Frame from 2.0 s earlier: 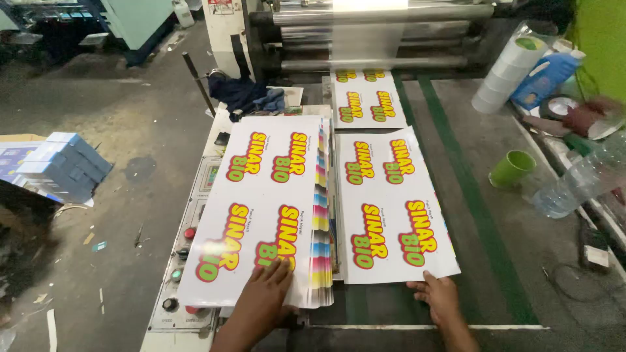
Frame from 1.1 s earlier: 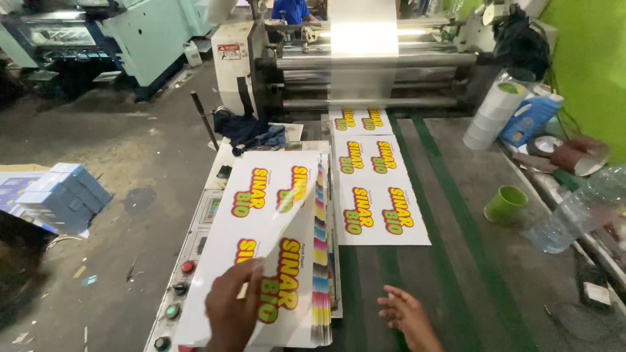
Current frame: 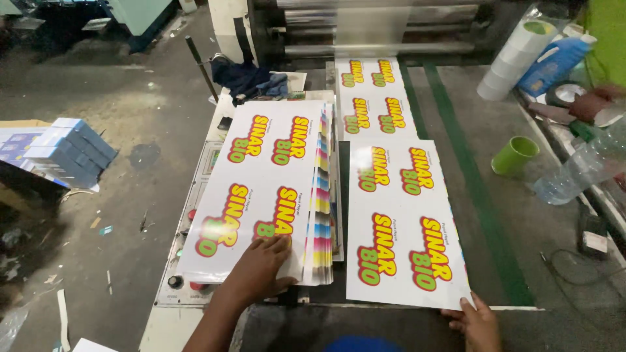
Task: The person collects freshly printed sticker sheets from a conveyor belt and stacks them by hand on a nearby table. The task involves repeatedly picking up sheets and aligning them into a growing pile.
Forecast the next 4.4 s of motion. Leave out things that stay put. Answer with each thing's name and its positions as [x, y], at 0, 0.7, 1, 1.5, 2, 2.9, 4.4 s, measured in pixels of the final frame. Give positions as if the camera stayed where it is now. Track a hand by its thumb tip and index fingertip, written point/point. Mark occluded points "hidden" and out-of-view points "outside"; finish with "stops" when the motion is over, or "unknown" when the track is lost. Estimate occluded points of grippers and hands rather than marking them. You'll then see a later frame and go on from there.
SINAR BIO sticker sheet: [402, 215] [389, 176] [386, 151] stops
SINAR BIO sticker sheet: [256, 183] [256, 187] [254, 199] [306, 201] [378, 212] [390, 205] [372, 74]
SINAR BIO sticker sheet: hidden hidden [232, 197] [232, 197] [232, 197] [273, 189] [385, 206]
left hand: [291, 285]/[288, 246] [274, 249]/[270, 243] [321, 246]/[318, 237] [382, 300]/[382, 272] [296, 290]/[287, 254] [269, 260]/[268, 255] [286, 289]/[281, 260]
right hand: [463, 300]/[463, 292] [439, 236]/[438, 230] [396, 264]/[394, 256] [389, 262]/[380, 250] [454, 287]/[452, 278] [447, 276]/[448, 267] [459, 291]/[457, 281]

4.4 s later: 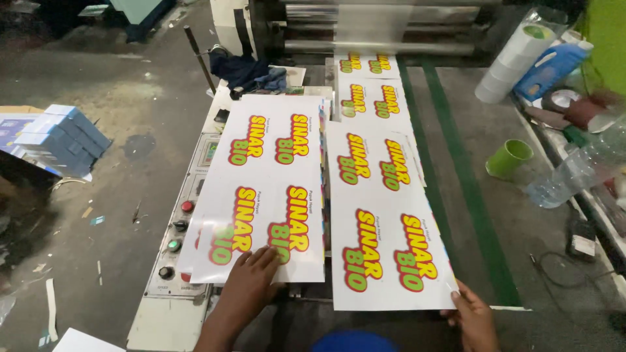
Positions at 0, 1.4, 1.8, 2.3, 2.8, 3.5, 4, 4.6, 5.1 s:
SINAR BIO sticker sheet: [384, 207] [380, 91] stops
SINAR BIO sticker sheet: [264, 180] [275, 183] [315, 206] [329, 200] [398, 219] [399, 224] [369, 72] stops
SINAR BIO sticker sheet: hidden [241, 179] [241, 179] [241, 179] [241, 179] [270, 181] [260, 182] [312, 211] [369, 218]
left hand: [282, 288]/[278, 258] [286, 265]/[287, 256] [357, 304]/[356, 290] [362, 307]/[359, 290] [287, 284]/[284, 258] [276, 275]/[277, 268] [258, 259]/[256, 251] [377, 317]/[370, 294] [288, 291]/[283, 251]
right hand: [452, 294]/[451, 283] [438, 286]/[443, 278] [386, 276]/[367, 277] [385, 284]/[381, 276] [448, 311]/[449, 300] [435, 312]/[436, 304] [434, 285]/[431, 280] [383, 287]/[375, 281] [438, 295]/[435, 292]

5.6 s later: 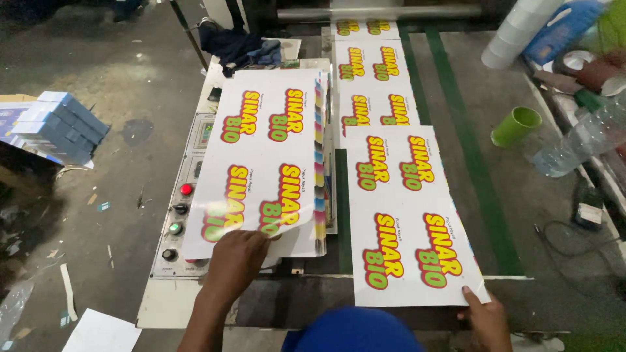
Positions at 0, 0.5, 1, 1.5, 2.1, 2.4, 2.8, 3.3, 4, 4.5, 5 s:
SINAR BIO sticker sheet: [403, 207] [392, 204] [383, 173] [364, 84] stops
SINAR BIO sticker sheet: [259, 156] [267, 162] [259, 169] [277, 190] [361, 189] [391, 199] [401, 209] [392, 201] [367, 40] stops
SINAR BIO sticker sheet: hidden hidden hidden [211, 193] [211, 193] [255, 162] [255, 158] [259, 164] [260, 163] [315, 183] [384, 194]
left hand: [267, 247]/[265, 245] [285, 248]/[281, 244] [288, 245]/[285, 242] [358, 269]/[354, 261] [301, 271]/[293, 240] [283, 266]/[279, 249] [269, 237]/[265, 235] [269, 244]/[266, 238] [300, 250]/[296, 243] [367, 291]/[361, 275] [295, 270]/[287, 240]
right hand: [465, 289]/[463, 287] [450, 287]/[448, 284] [436, 246]/[435, 246] [377, 272]/[370, 263] [428, 266]/[423, 266] [451, 280]/[448, 274] [456, 295]/[453, 289] [439, 284]/[435, 280] [408, 266]/[404, 256] [390, 266]/[383, 259] [455, 273]/[452, 269]

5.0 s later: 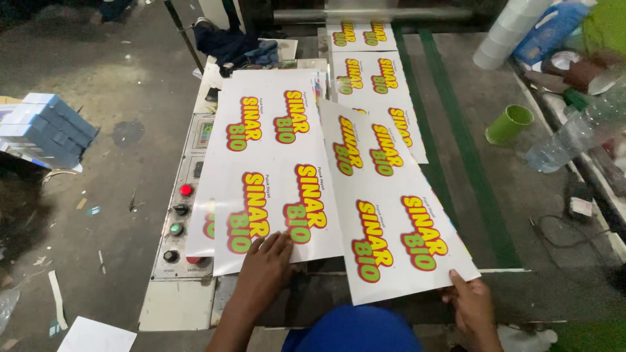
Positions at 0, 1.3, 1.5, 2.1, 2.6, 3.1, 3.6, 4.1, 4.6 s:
SINAR BIO sticker sheet: [386, 193] [385, 176] [376, 87] stops
SINAR BIO sticker sheet: [271, 162] [264, 175] [259, 178] [319, 220] [370, 211] [409, 209] [385, 205] [383, 171] [402, 38]
SINAR BIO sticker sheet: hidden hidden hidden [244, 203] [244, 203] [270, 168] [222, 158] [231, 165] [303, 191]
left hand: [298, 270]/[289, 240] [283, 244]/[280, 239] [288, 246]/[284, 240] [368, 289]/[363, 275] [315, 250]/[314, 237] [297, 249]/[290, 237] [293, 238]/[289, 238] [291, 243]/[288, 238] [363, 281]/[360, 267]
right hand: [453, 271]/[450, 266] [439, 254]/[439, 251] [425, 269]/[425, 259] [373, 272]/[364, 267] [418, 272]/[412, 264] [444, 286]/[439, 280] [431, 289]/[427, 284] [418, 242]/[415, 239] [365, 273]/[352, 270]

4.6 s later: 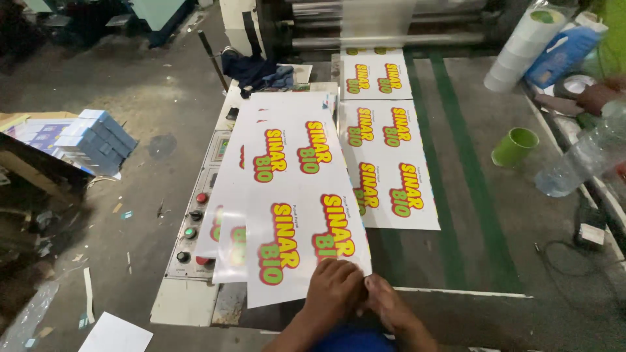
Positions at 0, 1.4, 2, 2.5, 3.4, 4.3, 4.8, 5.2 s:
SINAR BIO sticker sheet: [300, 194] [398, 218] [388, 186] [359, 60] stops
SINAR BIO sticker sheet: [233, 220] [278, 171] [267, 157] [287, 186] [399, 212] [380, 194] [344, 64] [344, 64]
SINAR BIO sticker sheet: hidden hidden [299, 208] [299, 208] [274, 167] [270, 165] [262, 170] [302, 187]
left hand: [362, 287]/[360, 273] [282, 252]/[276, 247] [247, 225]/[242, 219] [348, 282]/[348, 266] [275, 258]/[277, 247] [287, 255]/[283, 250] [294, 255]/[293, 246] [352, 289]/[353, 274]
right hand: [369, 282]/[356, 279] [456, 309]/[451, 308] [448, 272]/[450, 271] [367, 286]/[361, 271] [464, 307]/[460, 302] [446, 302]/[443, 299] [435, 277]/[442, 272] [370, 279]/[363, 280]

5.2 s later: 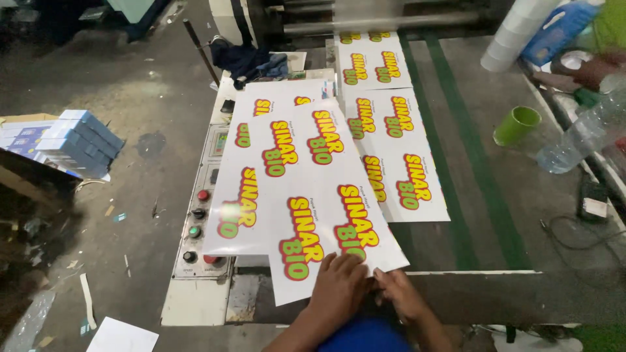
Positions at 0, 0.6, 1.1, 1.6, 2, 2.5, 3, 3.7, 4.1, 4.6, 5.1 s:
SINAR BIO sticker sheet: [316, 189] [381, 195] [409, 214] [406, 214] [392, 186] [382, 152] stops
SINAR BIO sticker sheet: [235, 171] [235, 171] [277, 161] [281, 161] [260, 170] [254, 198] [311, 208] [402, 203] [405, 209] [398, 187] [392, 160]
SINAR BIO sticker sheet: hidden hidden hidden hidden hidden [217, 226] [217, 226] [272, 162] [270, 162] stops
left hand: [364, 285]/[364, 270] [312, 268]/[297, 238] [293, 258]/[296, 244] [283, 240]/[279, 234] [279, 236]/[276, 231] [334, 269]/[332, 263] [366, 302]/[363, 282] [295, 259]/[292, 246] [290, 240]/[284, 241] [291, 236]/[286, 233] [272, 239]/[271, 232]
right hand: [378, 272]/[371, 273] [440, 278]/[437, 272] [463, 297]/[461, 292] [458, 300]/[456, 297] [432, 255]/[431, 256] [406, 271]/[403, 260] [391, 281]/[383, 279] [471, 286]/[467, 285] [470, 290]/[469, 292] [458, 266]/[457, 265] [443, 228]/[443, 227]

